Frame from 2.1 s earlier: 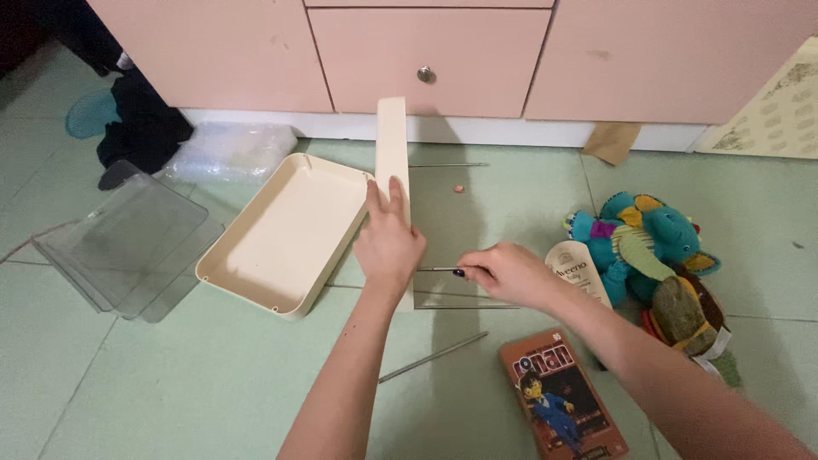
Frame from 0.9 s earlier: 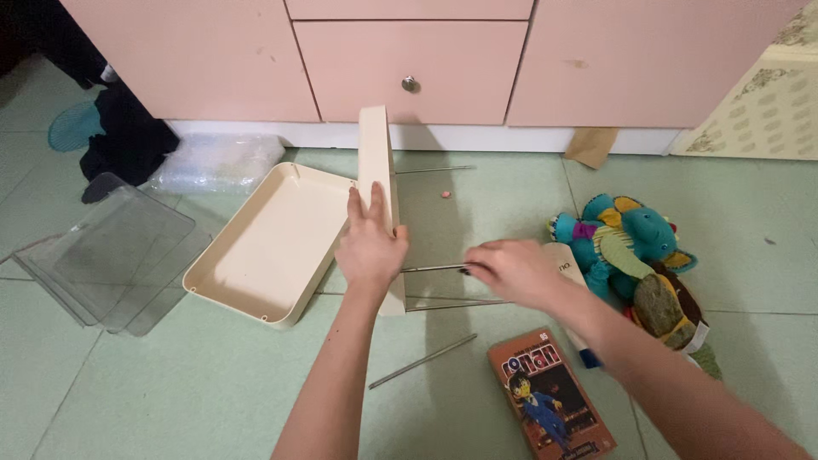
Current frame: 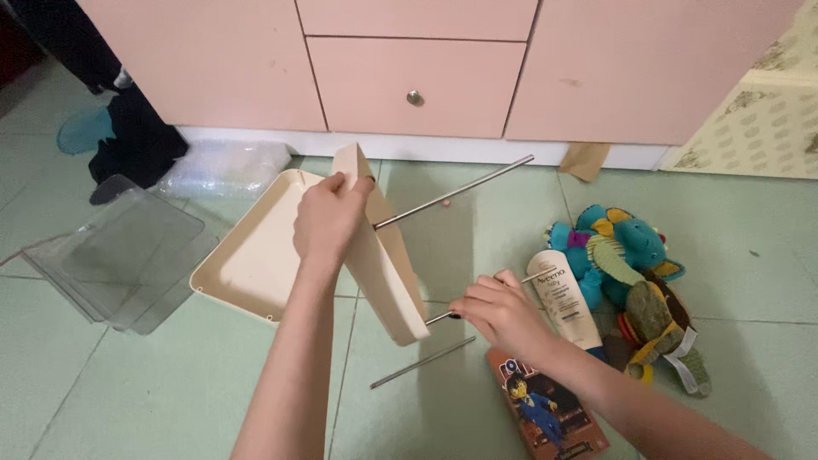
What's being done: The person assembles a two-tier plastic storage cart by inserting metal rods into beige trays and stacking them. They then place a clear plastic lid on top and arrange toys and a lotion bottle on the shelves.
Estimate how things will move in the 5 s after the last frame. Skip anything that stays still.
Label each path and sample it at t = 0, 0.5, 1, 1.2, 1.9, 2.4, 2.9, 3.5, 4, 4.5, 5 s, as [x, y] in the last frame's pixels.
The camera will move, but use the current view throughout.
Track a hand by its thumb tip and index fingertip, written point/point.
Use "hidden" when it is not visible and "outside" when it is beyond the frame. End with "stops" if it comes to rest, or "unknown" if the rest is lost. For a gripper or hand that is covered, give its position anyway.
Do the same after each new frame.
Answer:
beige plastic tray: [380, 245] [372, 220] [367, 193] [372, 194] [385, 185] [391, 188] [362, 198] [375, 243] [372, 250] [378, 236] [390, 224]
metal rod: [454, 192] [468, 137] [451, 98] [454, 99] [472, 109] [484, 118] [445, 103] [440, 103] [450, 168] [442, 185] [449, 189]
metal rod: [488, 296] [462, 284] [473, 211] [479, 205] [490, 218] [495, 231] [475, 223] [458, 186] [483, 145] [436, 131] [450, 133]
metal rod: [436, 207] [443, 249] [439, 290] [442, 289] [442, 286] [439, 292] [444, 290] [469, 339] [412, 418] [446, 326] [457, 288]
left hand: [370, 183]/[341, 177] [396, 189]/[325, 138] [381, 176]/[334, 136] [389, 174]/[342, 138] [405, 180]/[381, 135] [409, 182]/[390, 137] [379, 201]/[327, 159] [359, 163]/[323, 163] [374, 288]/[331, 254] [382, 219]/[353, 222] [410, 238]/[379, 193]
right hand: [464, 317]/[456, 311] [448, 288]/[439, 283] [430, 215]/[427, 214] [431, 214]/[436, 213] [453, 217]/[450, 225] [454, 226]/[446, 227] [433, 237]/[426, 232] [446, 202]/[427, 188] [469, 144]/[456, 133] [453, 343]/[434, 329] [459, 292]/[447, 286]

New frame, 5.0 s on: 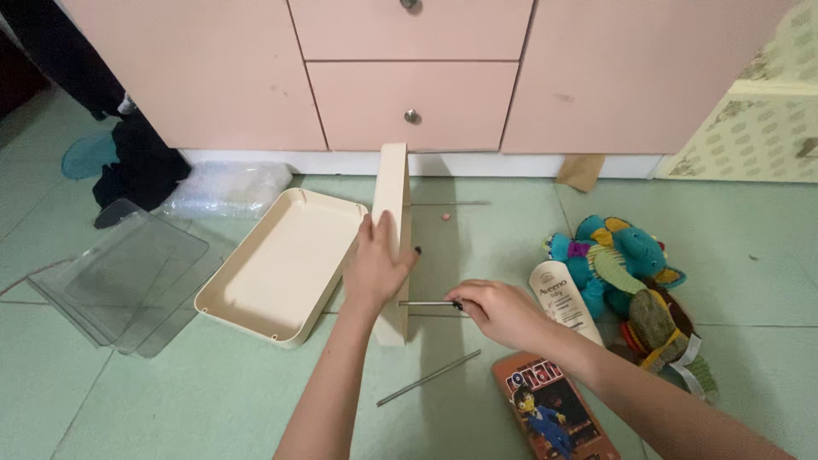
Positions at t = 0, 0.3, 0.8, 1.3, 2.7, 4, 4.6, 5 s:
beige plastic tray: [392, 240] [394, 237] [397, 231] [394, 248] [434, 281] [430, 275] stops
metal rod: [428, 377] [428, 377] [428, 377] [428, 377] [428, 377] [416, 334] [419, 313] [357, 285]
metal rod: [450, 204] [450, 204] [443, 203] [456, 193] [554, 257] [543, 266] stops
metal rod: [450, 151] [452, 152] [450, 154] [437, 139] [509, 193] stops
metal rod: [460, 303] [460, 308] [470, 306] [450, 296] [334, 217] stops
left hand: [413, 253]/[381, 210] [403, 257]/[397, 217] [414, 260]/[407, 217] [382, 262]/[367, 225] [340, 327]/[353, 333] [377, 353]/[386, 340] [375, 351]/[383, 339] [349, 350]/[334, 323]
right hand: [463, 306]/[450, 301] [456, 308]/[451, 306] [470, 307]/[463, 302] [462, 305]/[456, 279] [434, 336]/[433, 335] [431, 338]/[424, 325] [440, 298]/[431, 293] [368, 279]/[362, 274]

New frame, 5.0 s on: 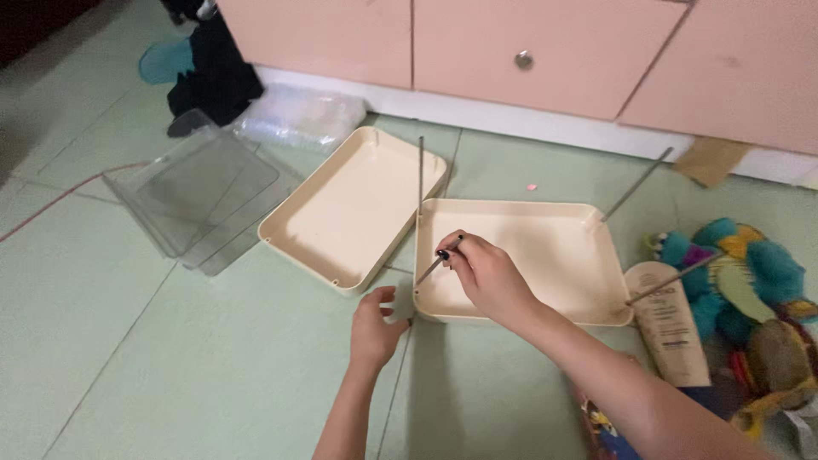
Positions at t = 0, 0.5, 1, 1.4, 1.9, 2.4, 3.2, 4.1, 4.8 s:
beige plastic tray: [521, 261] [509, 258] [513, 260] [517, 262] [517, 262] [526, 262] [513, 269] [511, 265] [501, 275]
metal rod: [438, 261] [420, 271] [423, 281] [418, 262] [416, 263] [393, 263] [401, 262] [396, 263] [373, 258]
metal rod: [672, 279] [672, 279] [672, 279] [672, 279] [672, 279] [680, 272] [662, 302] [661, 300] [646, 312]
metal rod: [636, 184] [636, 184] [636, 184] [636, 184] [636, 184] [642, 171] [638, 198] [638, 198] [631, 204]
clear plastic lid: [194, 189] [194, 189] [194, 189] [194, 189] [194, 189] [194, 189] [194, 189] [194, 189] [97, 173]
left hand: [406, 322]/[392, 290] [410, 315]/[409, 291] [420, 315]/[414, 289] [422, 279]/[420, 284] [419, 276]/[417, 277] [404, 284]/[400, 286] [406, 270]/[415, 268] [403, 283]/[413, 278] [216, 234]/[210, 209]
right hand: [451, 255]/[444, 248] [430, 270]/[427, 267] [425, 281]/[425, 278] [404, 259]/[402, 253] [418, 264]/[410, 262] [395, 267]/[392, 255] [494, 332]/[484, 317] [525, 337]/[504, 317] [398, 244]/[388, 224]

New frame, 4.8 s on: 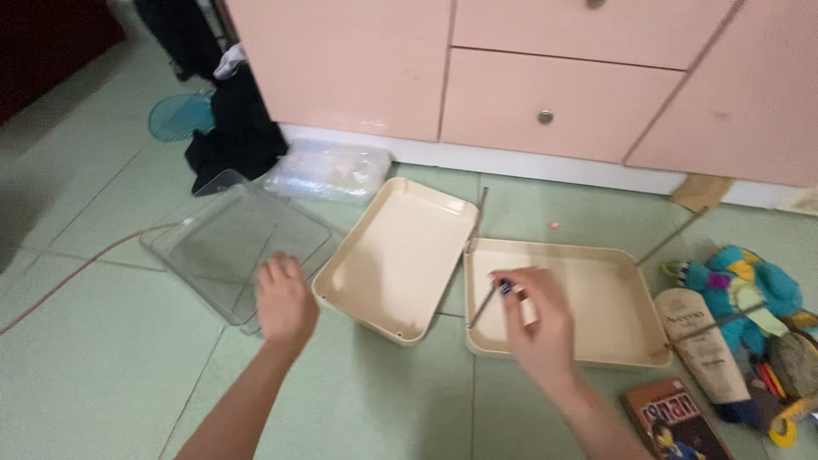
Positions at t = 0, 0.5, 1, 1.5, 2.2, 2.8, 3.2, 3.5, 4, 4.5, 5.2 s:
metal rod: [486, 304] [469, 299] [476, 311] stops
clear plastic lid: [239, 247] [212, 253] [225, 256] [478, 180] outside [740, 236] [693, 248] [684, 261] [700, 260] [710, 261] [679, 290]
left hand: [295, 287]/[289, 263] [272, 309]/[274, 297] [316, 276]/[316, 266] [503, 275]/[513, 253] [577, 211]/[542, 162] [499, 228]/[475, 242] [491, 241]/[468, 264] [480, 252]/[465, 281] [483, 252]/[468, 283] [488, 252]/[472, 279] [475, 237]/[458, 288]
right hand: [508, 290]/[498, 273] [447, 312]/[462, 286] [426, 296]/[438, 269] [539, 221]/[585, 205] outside [766, 245]/[755, 215] [705, 258]/[721, 215] [704, 259]/[706, 221] [703, 255]/[709, 222] [709, 253]/[717, 217] [665, 268]/[684, 263]

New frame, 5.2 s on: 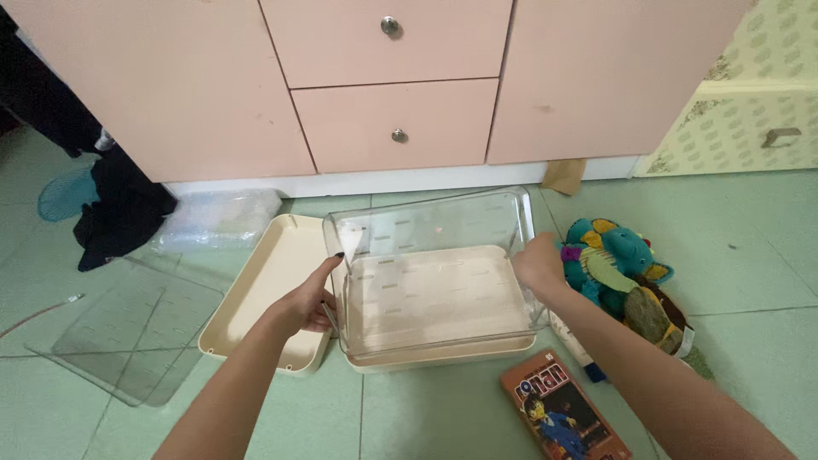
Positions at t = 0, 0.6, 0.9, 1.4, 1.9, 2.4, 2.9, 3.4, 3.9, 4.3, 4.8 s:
beige plastic tray: [271, 293] [271, 293] [271, 293] [282, 290] [284, 290] [273, 295] [231, 268] [251, 182] [452, 193] [432, 219] [431, 231]
clear plastic lid: [435, 272] [437, 241] [447, 312] [405, 446] [400, 458] [402, 448] outside stops
left hand: [338, 257]/[342, 308] [307, 247]/[345, 288] [277, 303]/[277, 322] [298, 372]/[289, 357] [300, 380]/[305, 365] [283, 367]/[295, 360] [238, 325]/[239, 308] [255, 297]/[260, 274] [324, 305]/[344, 297] [304, 300]/[315, 295] [305, 307]/[312, 300]
right hand: [520, 253]/[537, 245] [550, 229]/[555, 218] [599, 280]/[619, 263] [550, 426]/[553, 418] [525, 438]/[536, 427] [525, 420]/[529, 401] [491, 380]/[510, 344] [506, 151]/[499, 151] [595, 200]/[589, 209] [556, 248]/[559, 237] [550, 249]/[555, 239]

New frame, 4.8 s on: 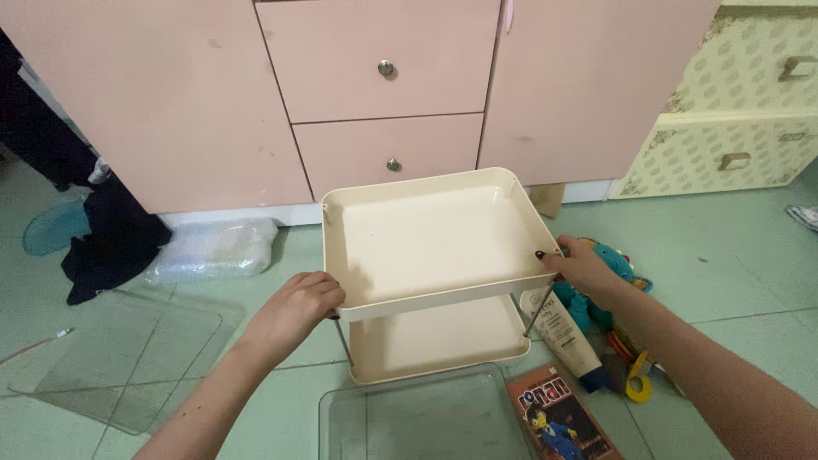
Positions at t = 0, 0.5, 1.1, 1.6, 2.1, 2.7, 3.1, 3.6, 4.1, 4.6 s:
beige plastic tray: [437, 335] [437, 335] [437, 335] [437, 335] [437, 335] [414, 336] [415, 335] [402, 332] [386, 327] [379, 323]
beige plastic tray: [437, 243] [436, 248] [441, 247] [434, 247] [434, 249] [422, 244] [425, 225] [462, 204] [498, 216] [512, 262]
metal rod: [344, 341] [344, 341] [344, 341] [344, 341] [344, 341] [309, 316] [311, 309] [346, 229] [372, 208] [374, 205]
metal rod: [539, 308] [539, 308] [539, 308] [539, 308] [539, 308] [517, 360] [512, 359] [493, 334] [474, 353] [461, 349]
metal rod: hidden hidden hidden hidden hidden hidden [507, 306] [514, 336] [501, 367] [491, 370]
metal rod: hidden hidden hidden hidden hidden [353, 271] [350, 248] [392, 238] [402, 245] [401, 247]
clear plastic lid: [422, 418] [422, 418] [422, 418] [424, 431] [317, 436] [310, 428] stops
left hand: [329, 312]/[334, 305] [327, 321]/[323, 318] [352, 349]/[313, 305] [332, 413]/[336, 392] [239, 412]/[239, 400] [465, 417]/[460, 388] [456, 402]/[457, 400] [393, 372]/[407, 369] [357, 360]/[375, 363] [343, 359]/[359, 364]
right hand: [543, 257]/[546, 249] [543, 262]/[549, 261] [543, 266]/[544, 268] [542, 262]/[541, 267] [542, 279]/[541, 291] [525, 284]/[512, 294] [549, 261]/[533, 262] [592, 236]/[568, 233] [599, 278]/[575, 292] [595, 320]/[575, 331]

